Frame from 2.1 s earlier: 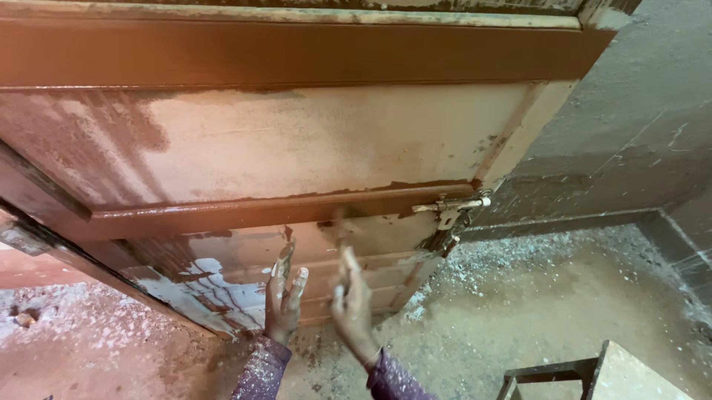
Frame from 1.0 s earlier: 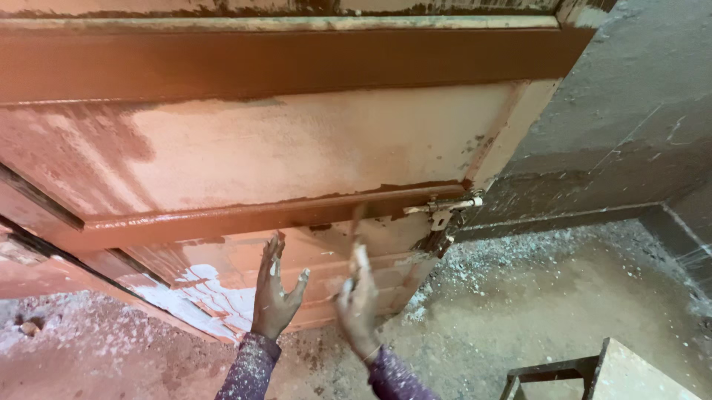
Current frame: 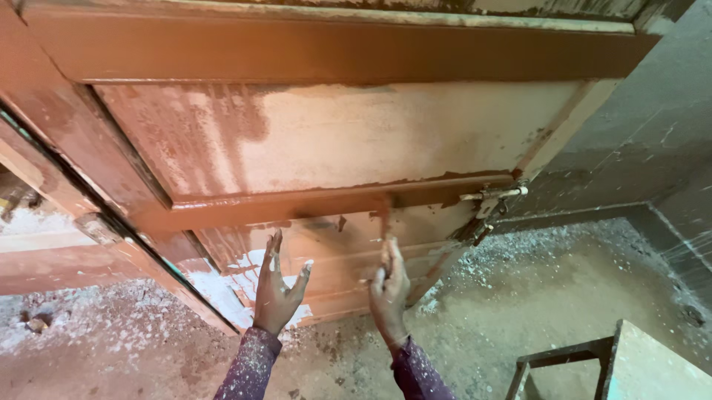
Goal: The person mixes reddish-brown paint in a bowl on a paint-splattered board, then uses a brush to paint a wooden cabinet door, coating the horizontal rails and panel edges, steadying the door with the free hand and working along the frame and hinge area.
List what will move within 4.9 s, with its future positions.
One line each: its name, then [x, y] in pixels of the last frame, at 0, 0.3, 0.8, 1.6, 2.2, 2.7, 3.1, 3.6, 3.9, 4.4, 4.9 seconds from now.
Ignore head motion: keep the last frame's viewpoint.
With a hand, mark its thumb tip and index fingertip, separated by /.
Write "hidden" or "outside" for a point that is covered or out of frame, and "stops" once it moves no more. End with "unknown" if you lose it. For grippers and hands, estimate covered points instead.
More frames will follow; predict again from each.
wooden-handled paintbrush: [386, 236] [324, 241] [327, 247] [345, 243] [358, 248] [346, 252] [299, 255] [279, 257] [327, 248] [319, 252] [355, 241]
left hand: [307, 268]/[277, 234] [300, 272]/[270, 236] [284, 273]/[254, 238] [279, 282]/[246, 242] [291, 276]/[264, 239] [293, 277]/[264, 242] [285, 280]/[258, 244] [256, 290]/[232, 258] [235, 292]/[212, 262] [225, 295]/[204, 266] [245, 281]/[219, 252]
right hand: [383, 272]/[393, 240] [324, 286]/[331, 250] [326, 283]/[333, 251] [339, 275]/[349, 247] [351, 270]/[364, 247] [345, 272]/[354, 245] [304, 283]/[308, 252] [283, 296]/[290, 264] [319, 273]/[329, 252] [310, 276]/[320, 257] [350, 263]/[360, 244]

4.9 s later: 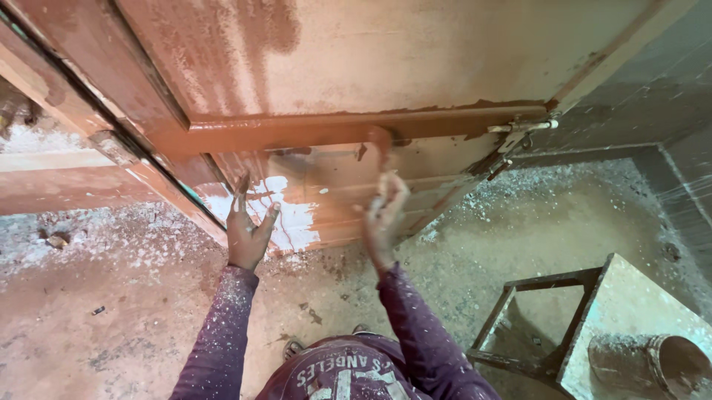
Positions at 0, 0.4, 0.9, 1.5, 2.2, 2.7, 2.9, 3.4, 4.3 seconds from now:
wooden-handled paintbrush: [385, 170] [350, 180] [387, 174] [388, 176] [413, 164] [422, 161] [488, 155] [423, 165] [374, 172]
left hand: [275, 205]/[247, 175] [312, 206]/[284, 174] [339, 204]/[307, 173] [337, 208]/[306, 177] [392, 180]/[370, 148] [419, 170]/[400, 142] [413, 168]/[393, 141] [376, 189]/[352, 165] [356, 191]/[336, 167]
right hand: [378, 191]/[389, 173] [352, 204]/[356, 182] [385, 197]/[393, 178] [387, 196]/[391, 183] [420, 197]/[428, 176] [433, 195]/[439, 174] [474, 188]/[488, 169] [425, 194]/[433, 174] [376, 201]/[377, 181]

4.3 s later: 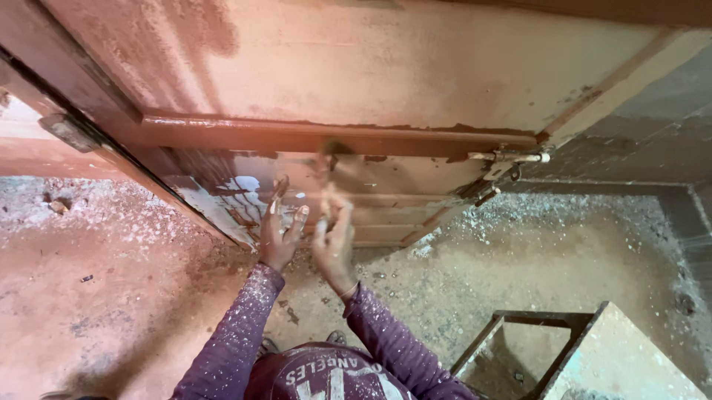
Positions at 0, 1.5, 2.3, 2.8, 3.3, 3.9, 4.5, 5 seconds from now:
wooden-handled paintbrush: [327, 189] [49, 183] [127, 184] [114, 188] [64, 181] [92, 179] [150, 188] [289, 196]
left hand: [303, 207]/[285, 179] [17, 207]/[6, 179] outside [20, 217]/[13, 188] outside [34, 213]/[31, 185] [164, 198]/[180, 201] [240, 204]/[254, 200]
right hand: [325, 220]/[329, 199] [75, 225]/[72, 196] [116, 217]/[108, 205] [107, 225]/[103, 204] [68, 225]/[68, 201] [98, 226]/[90, 211] [154, 218]/[148, 205] [283, 214]/[292, 199]

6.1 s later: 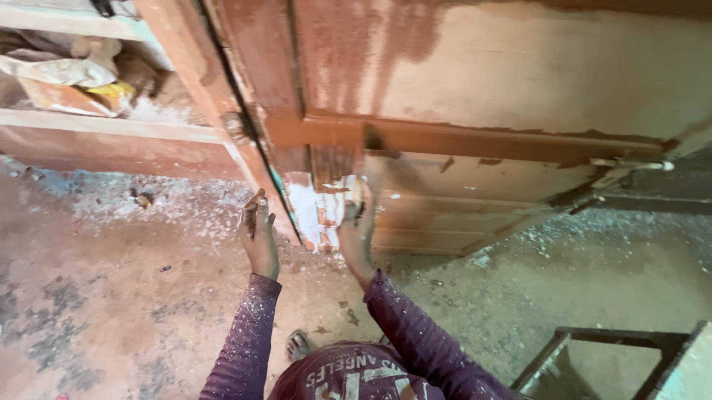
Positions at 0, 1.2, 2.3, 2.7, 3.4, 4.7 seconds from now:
wooden-handled paintbrush: [358, 176] [264, 170] [336, 184] [486, 188] [544, 191] [571, 189]
left hand: [260, 203]/[262, 195] [190, 185]/[194, 175] [274, 191]/[280, 183] [318, 200]/[320, 191] [382, 211]/[377, 198] [470, 219]/[465, 206]
right hand: [351, 203]/[361, 179] [262, 201]/[275, 180] [333, 202]/[346, 182] [475, 211]/[486, 197] [532, 210]/[544, 195] [565, 209]/[575, 188]

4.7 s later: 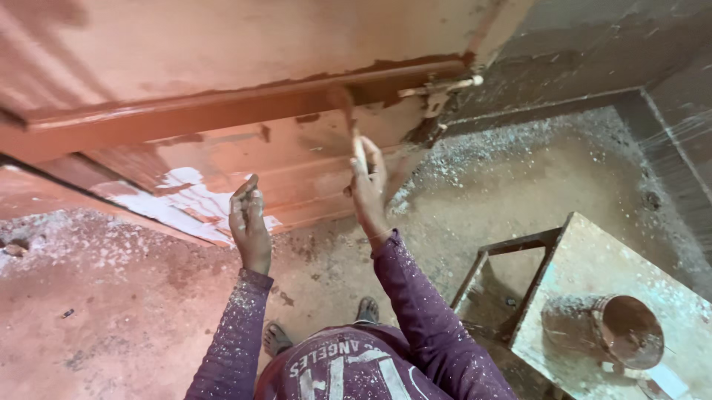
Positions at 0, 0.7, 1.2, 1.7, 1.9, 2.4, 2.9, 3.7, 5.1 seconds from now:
wooden-handled paintbrush: [354, 133] [423, 118] [398, 122] [303, 158] [332, 137] [236, 163] [132, 201] [151, 237] outside
left hand: [256, 195]/[254, 180] [329, 167]/[324, 158] [300, 169]/[293, 159] [243, 181]/[238, 169] [205, 187]/[199, 174] [144, 198]/[136, 181] [149, 210]/[157, 203] [169, 250]/[184, 249] outside
right hand: [353, 156]/[360, 132] [417, 145]/[427, 125] [393, 151]/[400, 130] [308, 173]/[312, 147] [318, 165]/[329, 145] [234, 187]/[244, 164] [142, 226]/[142, 200] [159, 273]/[145, 247] outside

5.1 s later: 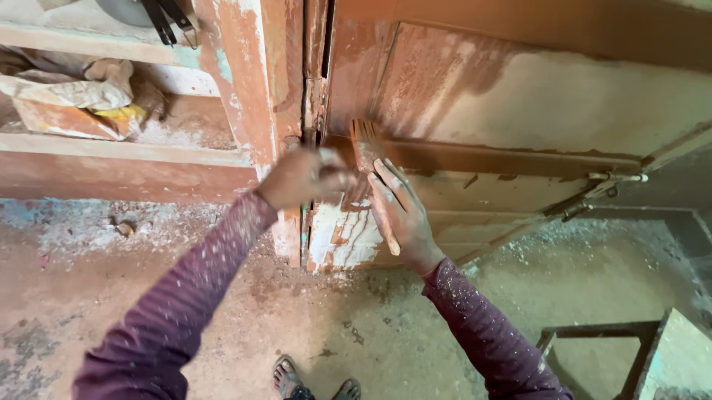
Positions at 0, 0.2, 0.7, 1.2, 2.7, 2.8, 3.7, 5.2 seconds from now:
wooden-handled paintbrush: [374, 176] [391, 177] [383, 128] [354, 86] [346, 78] [343, 75] [347, 69] [351, 80]
left hand: [347, 183]/[342, 180] [340, 109]/[337, 57] [354, 93]/outside [337, 93]/outside [334, 93]/[315, 4] [332, 93]/[316, 4] [331, 90]/[315, 6] [336, 87]/outside
right hand: [371, 204]/[370, 174] [392, 204]/[388, 175] [379, 162]/[375, 129] [347, 122]/[340, 98] [335, 101]/[334, 74] [338, 99]/[335, 72] [340, 83]/[335, 56] [343, 88]/[339, 60]

